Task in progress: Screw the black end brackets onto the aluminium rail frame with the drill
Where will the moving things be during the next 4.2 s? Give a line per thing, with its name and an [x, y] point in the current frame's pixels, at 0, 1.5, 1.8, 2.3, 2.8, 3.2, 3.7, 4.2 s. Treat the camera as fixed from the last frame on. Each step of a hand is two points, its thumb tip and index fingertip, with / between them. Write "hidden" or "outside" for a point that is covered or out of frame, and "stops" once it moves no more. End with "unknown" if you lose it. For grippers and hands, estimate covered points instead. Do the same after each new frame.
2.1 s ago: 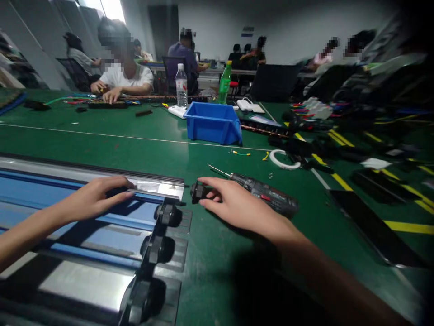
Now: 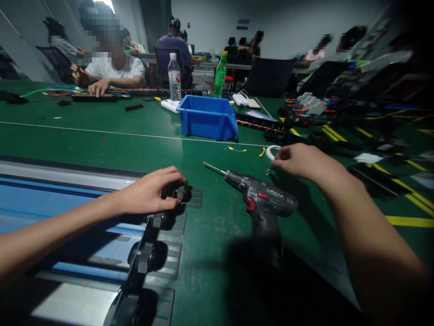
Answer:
left hand: [179, 200]/[187, 186] [185, 202]/[196, 193] [186, 203]/[193, 199] [184, 202]/[191, 200] [183, 198]/[188, 198] [182, 198]/[187, 197] [183, 201]/[189, 199] [180, 190]/[181, 191]
right hand: [272, 161]/[274, 161] [189, 195]/[187, 177] [188, 198]/[184, 184] [192, 201]/[187, 183] [192, 198]/[188, 185] [192, 198]/[188, 190] [191, 199]/[187, 192] [212, 179]/[209, 177]

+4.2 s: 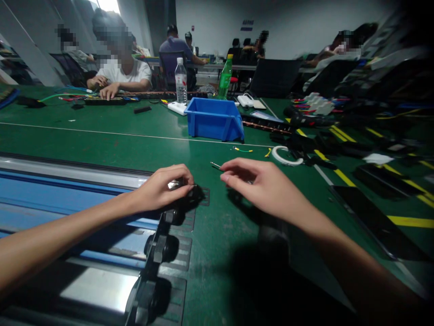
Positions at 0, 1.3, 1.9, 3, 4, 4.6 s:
black cordless drill: [273, 234] [305, 187] [279, 178] [249, 187] stops
left hand: [192, 188]/[192, 189] [177, 167]/[176, 168] [177, 164]/[175, 166] [172, 159]/[170, 158] stops
right hand: [222, 178]/[219, 176] [300, 203]/[300, 200] [292, 166]/[270, 170] [247, 190]/[238, 194] [246, 193]/[238, 196] [246, 191]/[225, 192]

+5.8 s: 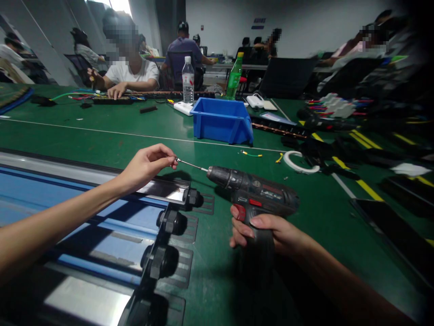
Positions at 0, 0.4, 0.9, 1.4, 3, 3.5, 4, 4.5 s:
black cordless drill: [258, 207] [259, 206] [260, 206] [263, 202] [261, 206] [266, 205] [303, 216] hidden
small silver screw: [178, 159] [178, 158] [184, 160] [187, 157] [178, 163] [182, 159] [174, 146] [177, 150]
left hand: [175, 160]/[173, 157] [176, 160]/[176, 155] [169, 150]/[172, 145] [178, 160]/[179, 155] [177, 161]/[182, 170] [178, 157]/[186, 166] [173, 146]/[185, 149] [175, 150]/[186, 153]
right hand: [254, 220]/[237, 216] [254, 224]/[238, 217] [254, 218]/[234, 205] [257, 213]/[244, 205] [262, 198]/[246, 206] [277, 191]/[237, 194] [353, 233]/[284, 231] unknown

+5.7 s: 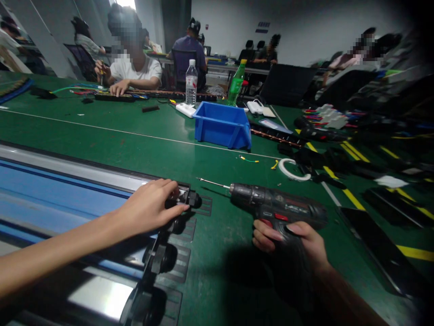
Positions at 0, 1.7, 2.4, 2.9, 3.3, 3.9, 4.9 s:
black cordless drill: [283, 222] [273, 217] [274, 219] [272, 218] [271, 218] stops
small silver screw: [199, 178] [190, 188] stops
left hand: [188, 206]/[176, 199] [188, 205]/[179, 209] stops
right hand: [290, 224]/[276, 230] [274, 221]/[269, 221] [277, 226]/[260, 214] [274, 220]/[272, 228] [273, 220]/[272, 228] [274, 222]/[266, 226] [270, 221]/[250, 214]

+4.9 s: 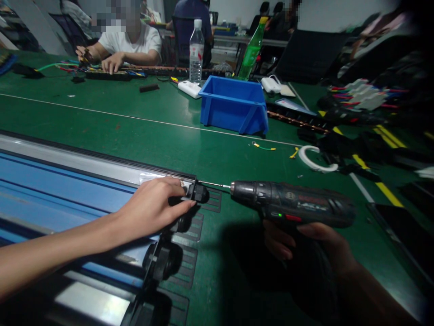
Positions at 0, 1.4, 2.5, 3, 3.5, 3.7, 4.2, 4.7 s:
black cordless drill: [296, 223] [296, 224] [372, 221] [368, 220] [364, 220] [335, 222] [306, 241] [298, 239]
left hand: [192, 201]/[183, 208] [194, 202]/[183, 208] [190, 194]/[178, 202] [189, 194]/[178, 204] [186, 186]/[175, 196] [180, 178]/[180, 181] [185, 184]/[189, 175] [188, 188]/[195, 181]
right hand: [301, 225]/[270, 214] [303, 230]/[279, 221] [369, 213]/[344, 199] [363, 212]/[342, 200] [362, 215]/[341, 207] [339, 222]/[318, 218] [322, 249]/[304, 262] [308, 251]/[315, 253]

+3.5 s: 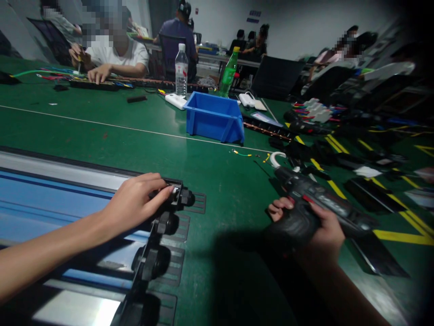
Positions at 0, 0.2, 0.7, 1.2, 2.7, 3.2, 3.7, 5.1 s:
black cordless drill: [312, 210] [291, 213] [267, 228] [267, 230] [264, 232] [278, 231] [285, 253] [280, 250]
small silver screw: hidden hidden [178, 181] [177, 188] [172, 193] [188, 183] [188, 201] hidden
left hand: [173, 190]/[163, 200] [168, 183]/[167, 186] [172, 189]/[176, 180] [175, 192]/[181, 185] [170, 193]/[172, 196] [175, 193]/[174, 179] [179, 202]/[167, 207] [180, 204]/[171, 211]
right hand: [310, 206]/[297, 201] [294, 212]/[280, 211] [277, 232]/[267, 245] [274, 239]/[279, 239] [270, 244]/[287, 254] [287, 234]/[277, 248] [296, 259]/[279, 258] [282, 259]/[267, 267]

